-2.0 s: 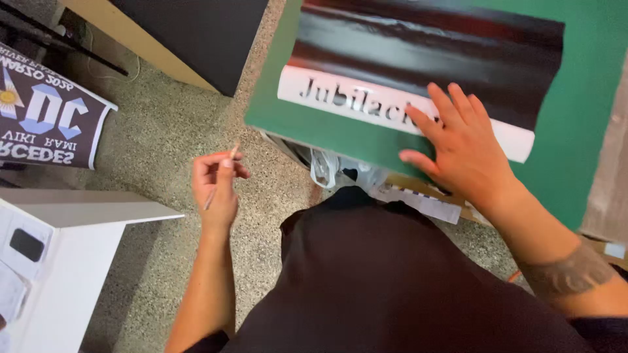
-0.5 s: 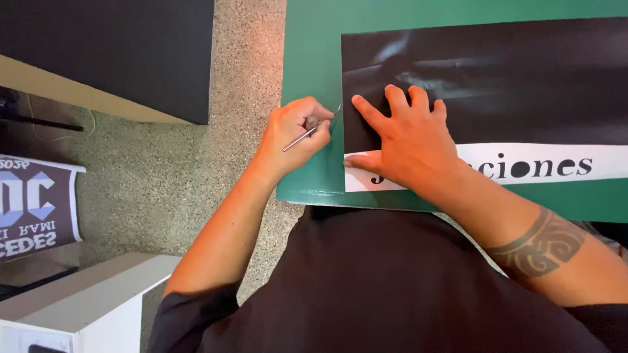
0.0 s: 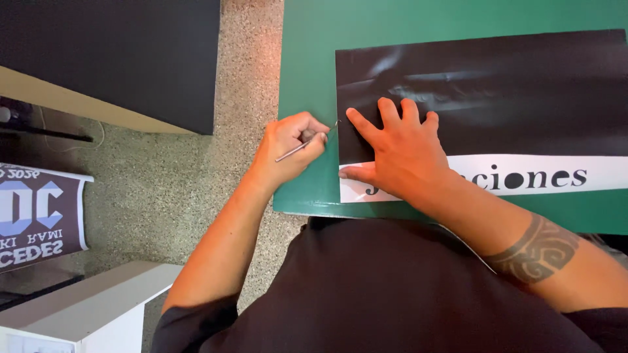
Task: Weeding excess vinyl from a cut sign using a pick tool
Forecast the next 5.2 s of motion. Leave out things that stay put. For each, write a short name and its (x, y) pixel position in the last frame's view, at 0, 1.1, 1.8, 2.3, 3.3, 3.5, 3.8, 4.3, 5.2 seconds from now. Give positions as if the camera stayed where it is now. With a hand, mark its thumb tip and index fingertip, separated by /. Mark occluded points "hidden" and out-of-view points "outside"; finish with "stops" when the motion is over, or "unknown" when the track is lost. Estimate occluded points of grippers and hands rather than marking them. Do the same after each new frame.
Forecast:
metal weeding pick: (305, 144) (306, 147) (314, 158) (309, 145) (308, 146) (307, 148) (303, 139) (317, 135) (317, 132)
strip of excess black vinyl: hidden hidden hidden hidden hidden hidden hidden (357, 131) (364, 142)
left hand: (320, 140)/(323, 139) (315, 141)/(322, 139) (327, 148)/(329, 152) (325, 137)/(327, 132) (322, 138)/(326, 134) (322, 141)/(327, 137) (314, 129)/(329, 115) (338, 138)/(335, 133) (340, 145)/(325, 139)
right hand: (342, 177)/(353, 109) (340, 179)/(353, 110) (348, 138)/(344, 111) (349, 138)/(349, 105) (349, 139)/(348, 108) (350, 140)/(349, 108) (350, 139)/(348, 122) (379, 142)/(366, 134) (364, 143)/(369, 147)

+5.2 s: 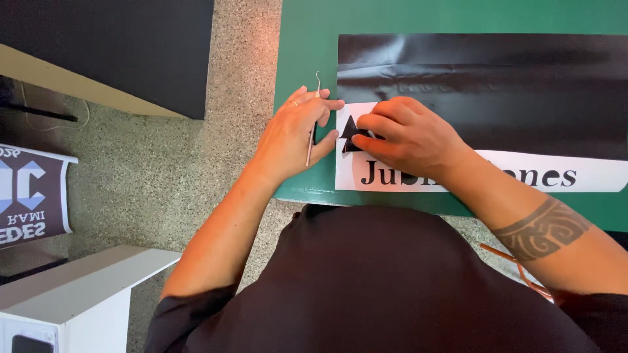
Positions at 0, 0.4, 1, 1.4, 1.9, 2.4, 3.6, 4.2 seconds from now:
metal weeding pick: (314, 121) (315, 120) (316, 122) (316, 121) (339, 121) (339, 123) (334, 129) (336, 130)
black and white vinyl sign sheet: (485, 111) (485, 111) (485, 111) (485, 111) (494, 112) stops
strip of excess black vinyl: (361, 133) (365, 130) (394, 128) (402, 132) (406, 134) stops
left hand: (337, 135)/(323, 129) (342, 141)/(325, 128) (340, 142)/(325, 127) (341, 142)/(327, 126) (360, 125)/(369, 120) (358, 130)/(365, 128) (357, 131)/(362, 130) (357, 135)/(362, 136)
right hand: (362, 134)/(366, 139) (363, 116)/(365, 126) (402, 125)/(405, 134) (418, 135)/(421, 144) (415, 153)/(417, 149) (418, 147)/(422, 151) (417, 148)/(417, 149) (417, 144)/(425, 147)

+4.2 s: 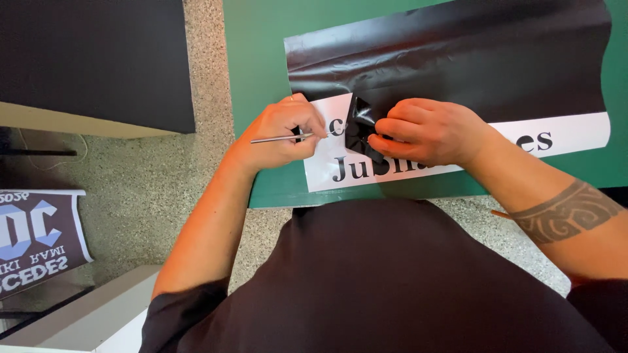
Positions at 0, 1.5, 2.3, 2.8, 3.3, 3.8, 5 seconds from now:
metal weeding pick: (292, 137) (304, 127) (303, 128) (306, 128) (301, 131) (307, 133) (315, 121)
strip of excess black vinyl: (365, 130) (386, 126) (386, 126) (386, 126) (388, 124) (388, 125) (397, 122)
left hand: (316, 138)/(319, 139) (326, 127)/(333, 122) (323, 128)/(333, 122) (329, 128)/(335, 124) (326, 128)/(332, 126) (328, 130)/(329, 130) (337, 115)/(334, 110)
right hand: (374, 138)/(384, 140) (409, 131)/(409, 137) (411, 130)/(411, 137) (416, 127)/(412, 135) (425, 125)/(416, 129) (421, 127)/(414, 130) (430, 127)/(433, 133)

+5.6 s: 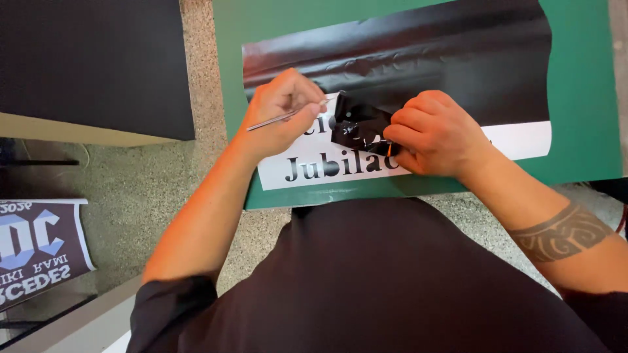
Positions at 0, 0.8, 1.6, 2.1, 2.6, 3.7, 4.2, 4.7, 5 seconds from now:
metal weeding pick: (289, 115) (299, 119) (301, 121) (307, 128) (307, 130) (312, 118) (315, 124) stops
strip of excess black vinyl: (365, 126) (378, 130) (397, 129) (403, 127) (403, 126) (421, 128) (436, 98) (449, 66) (470, 112)
left hand: (321, 104)/(319, 100) (317, 114)/(320, 111) (317, 120)/(317, 120) (320, 131)/(328, 131) (324, 131)/(324, 133) (325, 112)/(330, 115) (331, 120)/(333, 123) (334, 127)/(338, 130) (335, 126)/(340, 128)
right hand: (399, 139)/(396, 137) (414, 138)/(427, 142) (427, 140)/(452, 144) (435, 135)/(458, 142) (432, 135)/(458, 142) (453, 137)/(477, 146) (463, 81)/(487, 58) (501, 10)/(512, 14) (526, 84)/(548, 85)

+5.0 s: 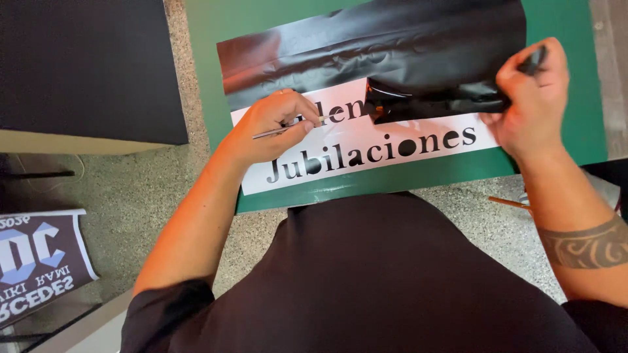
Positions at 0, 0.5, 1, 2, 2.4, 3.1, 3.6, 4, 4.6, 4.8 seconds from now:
metal weeding pick: (291, 126) (288, 126) (340, 105) (325, 114) (327, 114) (329, 114) (327, 113) stops
strip of excess black vinyl: (446, 101) (453, 103) (449, 109) (448, 108) (451, 109) (464, 99) (473, 98) (480, 97) (494, 89) (508, 82)
left hand: (311, 123)/(315, 125) (304, 121)/(308, 123) (357, 103)/(359, 100) (335, 113)/(343, 114) (338, 114)/(342, 115) (341, 110)/(348, 110) stops
right hand: (499, 70)/(519, 69) (517, 88)/(533, 91) (507, 97)/(520, 97) (517, 101)/(533, 98) (522, 99)/(535, 97) (542, 91)/(560, 89) (557, 84)/(573, 84) (569, 78)/(581, 75) (589, 64)/(604, 68) (609, 57)/(625, 63)

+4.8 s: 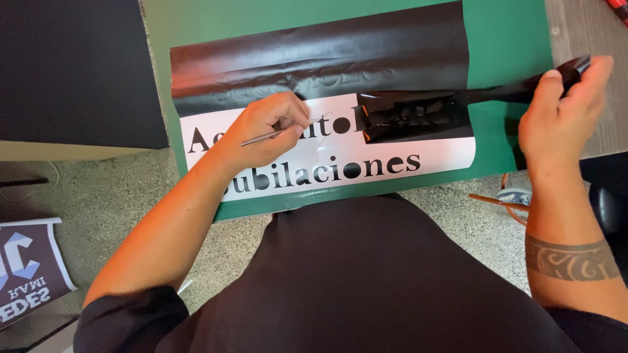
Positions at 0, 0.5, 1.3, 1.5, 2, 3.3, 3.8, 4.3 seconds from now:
metal weeding pick: (280, 131) (279, 132) (286, 134) (286, 135) (293, 143) (324, 123) (334, 135) (346, 129)
strip of excess black vinyl: (467, 97) (474, 104) (477, 120) (477, 120) (485, 106) (455, 156) (468, 136) (480, 116)
left hand: (294, 129)/(301, 127) (292, 128)/(302, 127) (301, 127)/(307, 126) (301, 128)/(307, 129) (307, 133)/(313, 133) (341, 118)/(346, 121) (347, 133)/(357, 133) (357, 125)/(369, 124)
right hand: (558, 76)/(572, 82) (575, 77)/(582, 86) (588, 91)/(585, 110) (592, 87)/(588, 108) (601, 82)/outside (502, 168)/(499, 160) (527, 135)/(526, 127) (550, 101)/(551, 92)

